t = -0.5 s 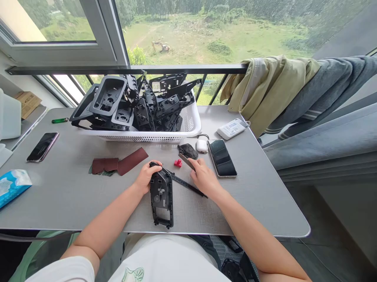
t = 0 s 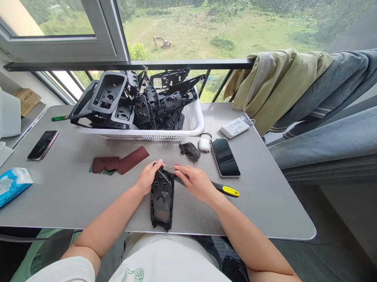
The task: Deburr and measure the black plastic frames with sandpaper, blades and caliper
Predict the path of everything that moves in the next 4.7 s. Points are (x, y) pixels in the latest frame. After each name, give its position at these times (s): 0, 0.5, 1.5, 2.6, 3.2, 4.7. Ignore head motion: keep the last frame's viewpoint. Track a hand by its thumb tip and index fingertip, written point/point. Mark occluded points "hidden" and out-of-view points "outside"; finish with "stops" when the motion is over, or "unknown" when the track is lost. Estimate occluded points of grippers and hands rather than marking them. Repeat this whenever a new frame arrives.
black plastic frame: (163, 200) (162, 198) (162, 200) (179, 199) (181, 204) (179, 201)
left hand: (164, 159)/(163, 167) (163, 158)/(162, 166) (166, 171)/(163, 168) (172, 175)/(171, 168) (173, 179)/(179, 170) (171, 173)/(167, 173)
right hand: (177, 171)/(172, 168) (177, 174)/(173, 171) (179, 172)/(175, 168) (186, 171)/(180, 176) (183, 176)/(181, 183) (187, 175)/(179, 176)

